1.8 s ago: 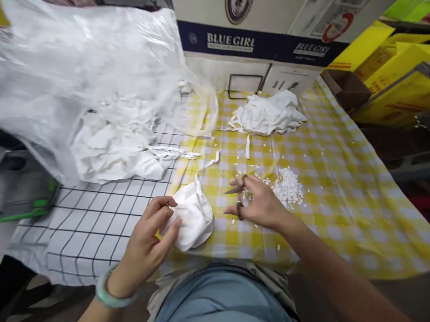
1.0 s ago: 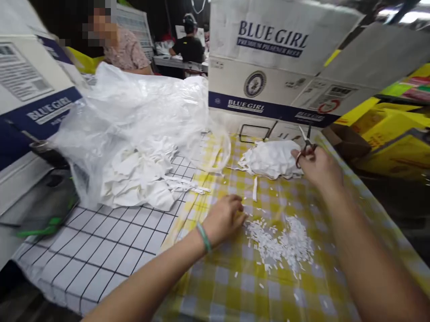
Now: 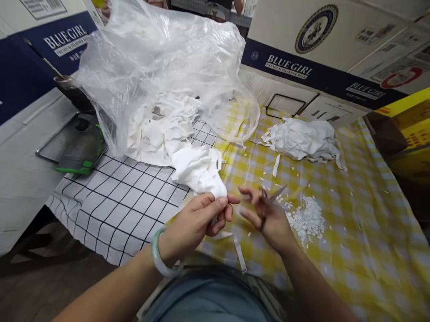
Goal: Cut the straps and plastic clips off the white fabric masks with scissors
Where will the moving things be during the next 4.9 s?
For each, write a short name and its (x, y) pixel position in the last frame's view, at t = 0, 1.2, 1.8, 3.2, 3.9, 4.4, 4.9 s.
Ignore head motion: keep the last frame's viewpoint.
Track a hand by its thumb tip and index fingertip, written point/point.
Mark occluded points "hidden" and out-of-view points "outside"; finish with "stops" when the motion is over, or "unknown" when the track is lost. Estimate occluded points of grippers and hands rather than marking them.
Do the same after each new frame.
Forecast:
metal scissors: (269, 200) (238, 206) (258, 225) (259, 230) (284, 188) (267, 193) (234, 230)
white fabric mask: (200, 172) (215, 190) (217, 196) (220, 198) (211, 202) (203, 206) (190, 196)
left hand: (226, 195)/(235, 198) (228, 209)/(235, 219) (249, 212)/(253, 228) (262, 218)/(265, 233) unknown
right hand: (235, 217)/(246, 213) (219, 210)/(227, 209) (245, 242)/(262, 237) (253, 238)/(267, 245) (279, 200)/(255, 190) (254, 209)/(237, 202) (239, 231)/(236, 231)

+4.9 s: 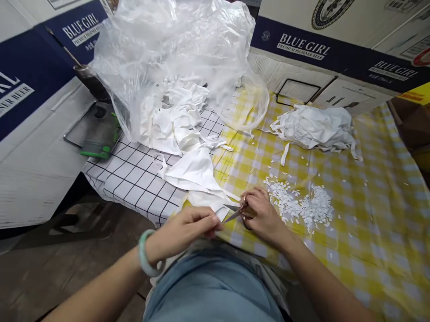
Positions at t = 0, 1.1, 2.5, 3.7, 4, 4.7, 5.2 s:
metal scissors: (240, 211) (239, 186) (258, 210) (217, 204) (390, 105) (265, 152) (228, 198)
white fabric mask: (198, 179) (205, 187) (200, 191) (202, 192) (277, 141) (322, 126) (322, 126)
white fabric mask: hidden hidden (191, 139) (191, 139) (191, 139) (191, 139) (177, 129)
left hand: (221, 216)/(221, 234) (234, 186)/(240, 199) (250, 197)/(255, 213) (203, 203)/(205, 178) (284, 127)/(278, 133) (259, 158)/(257, 147) (190, 164)/(198, 159)
right hand: (245, 212)/(242, 212) (219, 191)/(225, 195) (246, 224)/(267, 225) (225, 208)/(223, 206) (336, 121)/(353, 117) (255, 160)/(258, 156) (226, 204)/(227, 200)

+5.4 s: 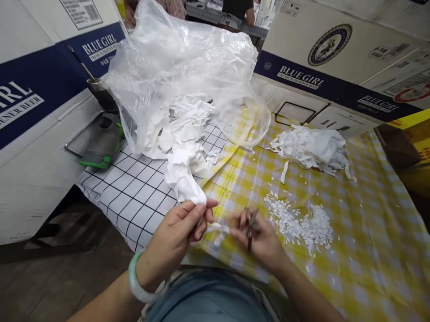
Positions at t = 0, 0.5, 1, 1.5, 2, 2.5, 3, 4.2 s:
metal scissors: (251, 227) (259, 198) (268, 235) (265, 237) (266, 236) (270, 240) (309, 230) (231, 232)
white fabric mask: (186, 179) (205, 203) (217, 212) (219, 207) (221, 207) (231, 209) (222, 210) (192, 202)
left hand: (206, 202)/(216, 203) (233, 225)/(241, 231) (261, 219)/(263, 235) (256, 222)/(258, 236) (260, 223)/(262, 238) (274, 226)/(274, 240) (261, 237)/(256, 237) (217, 198)/(226, 206)
right hand: (227, 236)/(239, 233) (235, 212)/(249, 202) (254, 252)/(270, 242) (254, 252)/(275, 252) (254, 253)/(279, 255) (262, 252)/(282, 262) (294, 234)/(290, 232) (213, 242)/(229, 238)

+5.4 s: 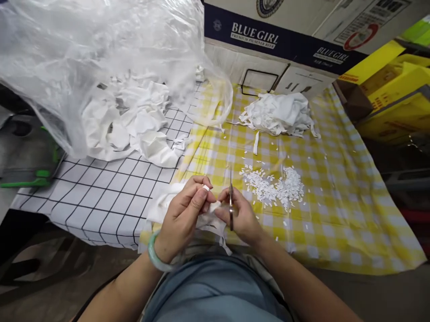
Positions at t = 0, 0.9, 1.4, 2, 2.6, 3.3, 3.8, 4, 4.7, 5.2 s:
metal scissors: (231, 197) (236, 204) (238, 203) (280, 204) (346, 56) (181, 129) (231, 172) (223, 162) (210, 167) (185, 163)
white fabric mask: (178, 204) (174, 204) (174, 204) (193, 205) (262, 103) (281, 111) stops
white fabric mask: (158, 148) (158, 148) (158, 148) (158, 148) (158, 148) (159, 147) (190, 179) (192, 177) (189, 180) (187, 183)
left hand: (206, 189)/(215, 204) (227, 192)/(230, 209) (233, 192)/(236, 207) (227, 187)/(226, 202) (281, 71)/(280, 73) (174, 174)/(183, 177) (194, 183)/(201, 196) (187, 200)/(187, 201) (178, 204)/(183, 205) (180, 208)/(195, 216)
right hand: (208, 211)/(218, 204) (228, 218)/(244, 214) (230, 216)/(249, 218) (258, 213)/(269, 207) (311, 69)/(321, 62) (183, 137)/(184, 132) (205, 193)/(216, 183) (207, 170)/(217, 165) (205, 181)/(208, 172) (169, 185)/(180, 181)

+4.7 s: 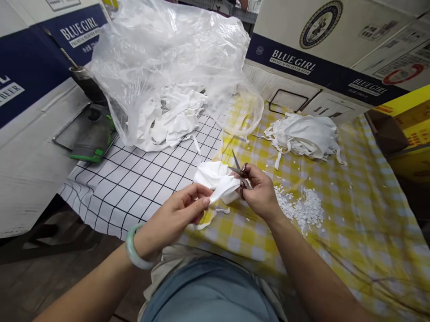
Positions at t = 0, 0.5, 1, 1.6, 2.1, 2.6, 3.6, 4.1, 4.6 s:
metal scissors: (241, 174) (222, 165) (268, 204) (259, 196) (260, 203) (258, 220) (259, 220) (295, 226) (235, 183)
white fabric mask: (216, 182) (216, 183) (229, 190) (227, 200) (221, 200) (209, 192) (211, 191) (220, 193) (213, 207)
left hand: (212, 200)/(213, 203) (223, 203)/(233, 213) (253, 193)/(259, 205) (246, 188)/(251, 200) (233, 188)/(234, 198) (253, 204)/(253, 219) (258, 209)/(259, 223) (285, 210)/(282, 223) (197, 172)/(210, 169)
right hand: (234, 185)/(239, 178) (208, 181)/(213, 181) (249, 212)/(254, 201) (243, 206)/(247, 192) (242, 214)/(250, 211) (248, 233)/(266, 233) (250, 232)/(269, 237) (281, 228)/(294, 241) (225, 192)/(233, 187)

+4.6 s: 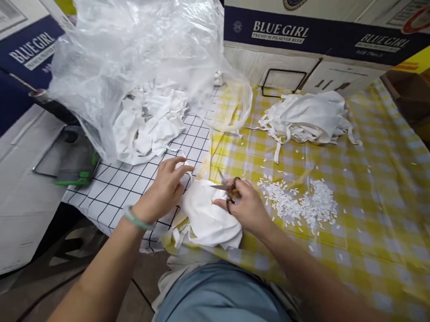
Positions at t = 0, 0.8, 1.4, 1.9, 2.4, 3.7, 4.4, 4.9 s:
metal scissors: (227, 188) (267, 150) (202, 176) (225, 177) (242, 217) (251, 219) (234, 215) outside
white fabric mask: (210, 215) (221, 203) (186, 212) (199, 214) (220, 210) (227, 202) (219, 209) (345, 88)
left hand: (182, 183)/(196, 177) (192, 188)/(193, 192) (168, 201)/(191, 217) (188, 217)/(200, 219) (220, 203)/(229, 216) (242, 209)/(246, 225) (212, 223)/(215, 204) (340, 67)/(340, 58)
right hand: (217, 200)/(225, 193) (242, 162)/(253, 159) (192, 180)/(193, 179) (196, 190)/(206, 185) (227, 236)/(246, 229) (237, 233)/(261, 239) (222, 232)/(232, 216) (391, 61)/(409, 66)

